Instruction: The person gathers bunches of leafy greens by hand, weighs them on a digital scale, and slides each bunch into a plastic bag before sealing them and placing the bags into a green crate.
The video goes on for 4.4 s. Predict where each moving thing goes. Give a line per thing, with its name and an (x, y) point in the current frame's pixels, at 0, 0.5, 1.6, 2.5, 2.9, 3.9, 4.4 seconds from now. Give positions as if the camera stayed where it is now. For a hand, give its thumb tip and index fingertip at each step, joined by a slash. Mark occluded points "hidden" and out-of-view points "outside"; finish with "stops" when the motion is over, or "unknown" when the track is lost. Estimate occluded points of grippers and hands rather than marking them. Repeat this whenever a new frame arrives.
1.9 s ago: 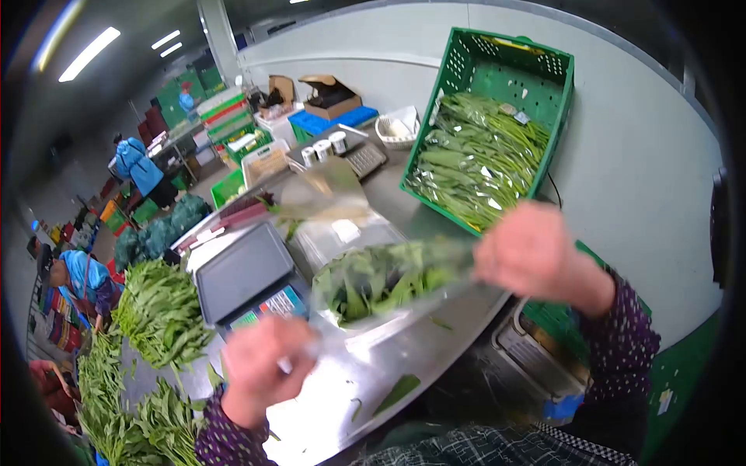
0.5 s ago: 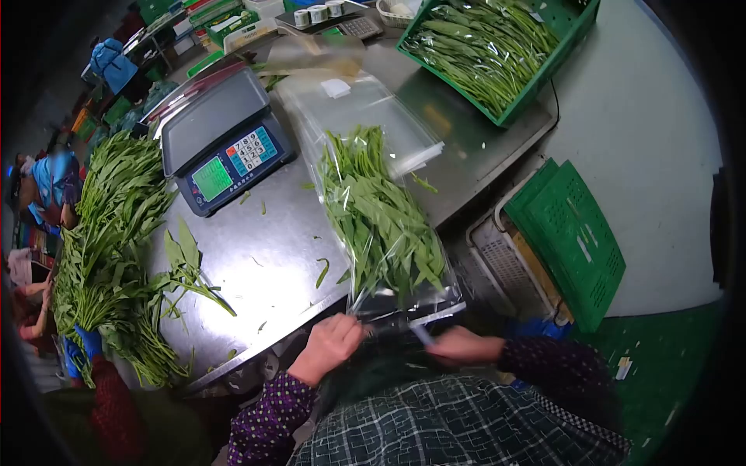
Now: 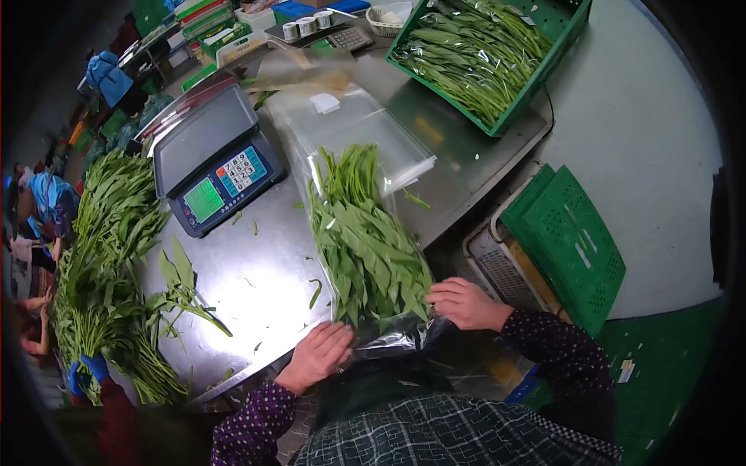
clear bag of leafy greens: (366, 245) (352, 254) outside hidden hidden hidden hidden
tan translucent plastic sheet: (303, 75) (303, 75) (303, 75) (342, 142) (385, 164) stops
few leafy sprigs: (186, 289) (186, 289) hidden (182, 300) (177, 270) (117, 107) (179, 119)
left hand: (345, 344)/(353, 331) (353, 351)/(318, 322) (388, 201)/(380, 203) (216, 312)/(204, 323) (226, 308)/(221, 314) (179, 311)/(177, 312) (158, 221)/(156, 223)
right hand: (442, 308)/(436, 306) (414, 272)/(417, 277) outside (309, 199)/(306, 187) (216, 314)/(230, 316) (129, 153)/(142, 156) (191, 141)/(197, 151)

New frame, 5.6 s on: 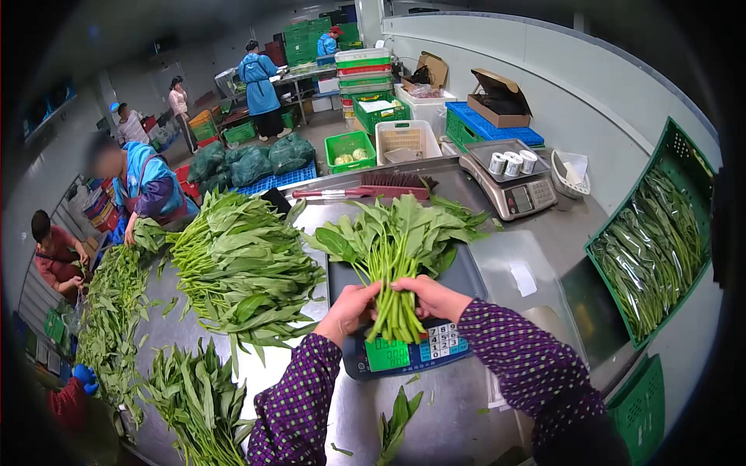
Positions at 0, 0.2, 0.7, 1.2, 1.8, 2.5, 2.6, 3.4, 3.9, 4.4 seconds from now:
bunch of leafy greens: (394, 256) (417, 268) (462, 331) (542, 404) (537, 398) (595, 427) (590, 423) (585, 435) (574, 440) (536, 438)
clear plastic bag: hidden hidden hidden hidden hidden (543, 324) (543, 324) (541, 318) (577, 347) (557, 347)
tan translucent plastic sheet: (550, 338) (550, 338) (550, 338) (550, 338) (509, 380) (571, 426) (565, 421) (559, 425) (545, 437) (499, 420)
left hand: (380, 279)/(384, 294) (421, 302)/(421, 311) (497, 380)/(492, 373) (524, 381)/(536, 355) (542, 379)/(516, 378) (537, 384)/(533, 371) (550, 376)/(550, 366) (540, 374)/(539, 370) (566, 407)/(579, 399) (511, 409)/(513, 410)
right hand: (394, 283)/(396, 299) (435, 300)/(429, 316) (505, 389)/(483, 376) (538, 352)/(521, 346) (549, 339)/(545, 333) (588, 428)/(609, 393) (584, 428)/(606, 393) (577, 431)/(601, 393) (563, 419)/(581, 382) (568, 389)/(557, 383)

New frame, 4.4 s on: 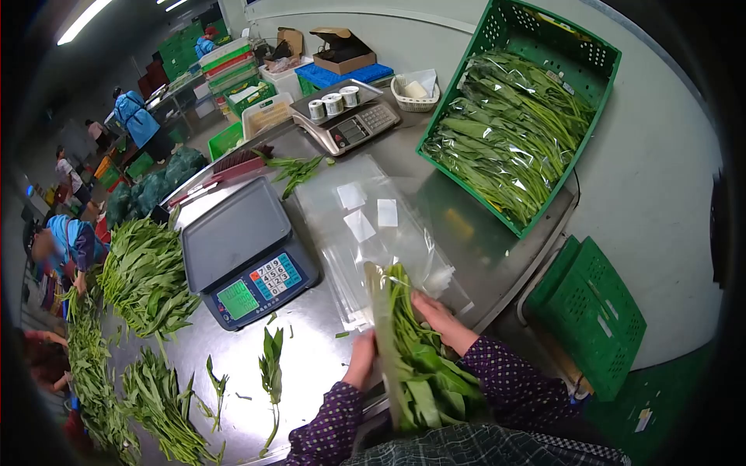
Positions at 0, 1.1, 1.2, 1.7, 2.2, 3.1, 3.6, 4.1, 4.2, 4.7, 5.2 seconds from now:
bunch of leafy greens: (422, 355) (359, 310) (321, 255) (357, 304) (360, 294) (386, 278) (403, 355) stops
clear plastic bag: (394, 256) (358, 323) (369, 316) (370, 342) (356, 326) (372, 278) (413, 372) stops
tan translucent plastic sheet: (388, 344) hidden hidden hidden hidden (349, 161) stops
left hand: (372, 328)/(381, 330) (308, 332)/(258, 269) (259, 308)/(198, 225) (303, 312)/(299, 287) (358, 361)/(361, 358) (249, 240)/(230, 256) (406, 460)/(413, 455) (395, 458)/(398, 455) stops
right hand: (411, 297)/(416, 293) (438, 309)/(419, 260) (451, 233)/(421, 172) (424, 288)/(415, 237) (375, 339)/(400, 322) (514, 198)/(521, 191) (435, 454)/(434, 446) (472, 456)/(470, 452) (468, 456)/(462, 451) (434, 409)/(436, 398) (429, 408)/(437, 401)

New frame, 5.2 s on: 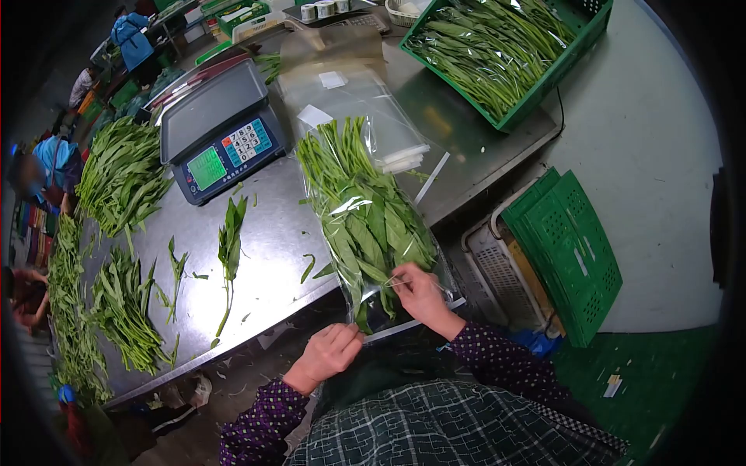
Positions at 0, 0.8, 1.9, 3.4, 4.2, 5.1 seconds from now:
bunch of leafy greens: (364, 213) (360, 215) (359, 213) outside hidden hidden
clear plastic bag: (371, 228) (370, 235) (366, 226) outside hidden hidden
left hand: (356, 344)/(359, 336) (351, 345)/(357, 332) (349, 329)/(364, 310) (339, 141)/(335, 137) (288, 221)/(284, 224) (123, 339)/(126, 357)
right hand: (392, 283)/(402, 276) (470, 355)/(478, 341) (447, 284)/(435, 273) outside (354, 73)/(351, 65) (148, 324)/(155, 319)

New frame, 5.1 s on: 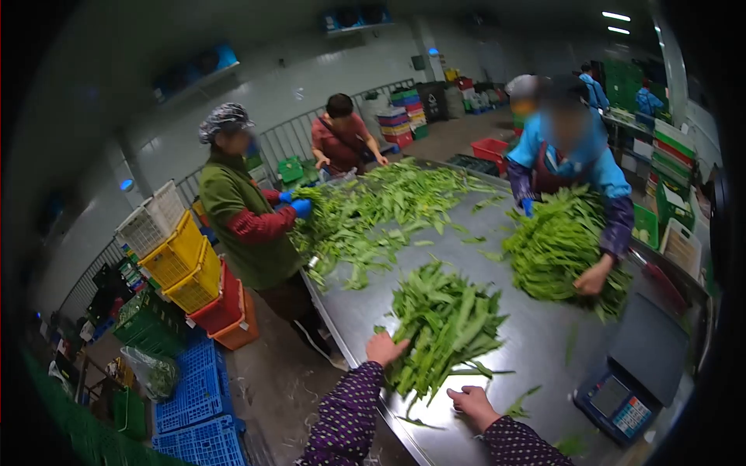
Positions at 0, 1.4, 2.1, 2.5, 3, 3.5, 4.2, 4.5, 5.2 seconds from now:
bunch of long-stemmed greens: (441, 326) (446, 337) (456, 383) (475, 399) (473, 409) (512, 434) (528, 442) (594, 401) (531, 438)
left hand: (408, 341)/(385, 339) (458, 365)/(460, 364) (455, 429)/(447, 421) (450, 448)/(458, 436) (456, 462)/(462, 451) (447, 426)/(448, 412) (506, 442)/(507, 442) (487, 432)/(478, 433) (506, 457)/(503, 460)
right hand: (448, 394)/(454, 400) (452, 377)/(455, 372) (461, 432)/(458, 421) (466, 445)/(469, 428) (463, 457)/(469, 441) outside/(483, 462) outside (559, 458)/(554, 445) outside/(502, 461)

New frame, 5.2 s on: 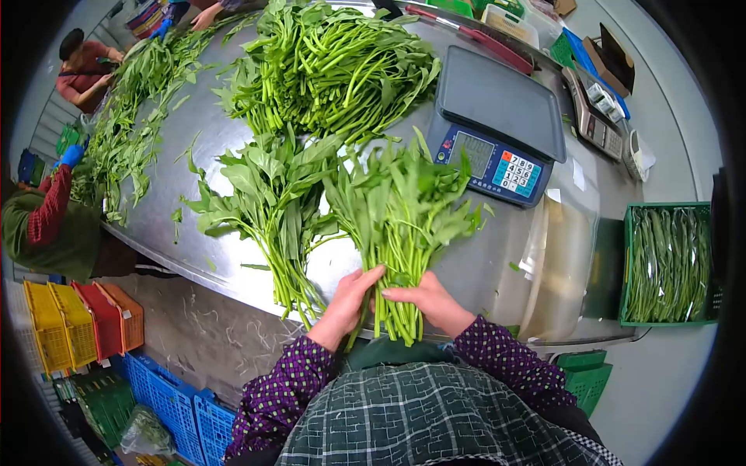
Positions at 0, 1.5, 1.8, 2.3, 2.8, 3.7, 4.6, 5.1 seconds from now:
tan translucent plastic sheet: (557, 274) (557, 274) (557, 274) (557, 274) (557, 274) (557, 274) (566, 258) (546, 262)
bunch of long-stemmed greens: (399, 233) (506, 86) stops
single leafy stalk: (438, 241) (438, 241) (427, 243) (420, 208) (392, 241) (396, 232) hidden hidden
left hand: (381, 270)/(383, 273) (441, 158)/(437, 148) (358, 244)/(352, 228) (397, 230)/(398, 233) (325, 275)/(307, 283) (334, 264)/(335, 266) (366, 283)/(359, 279) (468, 107)/(459, 117)
right hand: (387, 294)/(382, 276) (495, 197)/(496, 203) (396, 265)/(411, 271) (416, 229)/(420, 225) (395, 296)/(393, 280) (382, 301)/(375, 300) (543, 275)/(567, 263) (580, 193)/(570, 204)

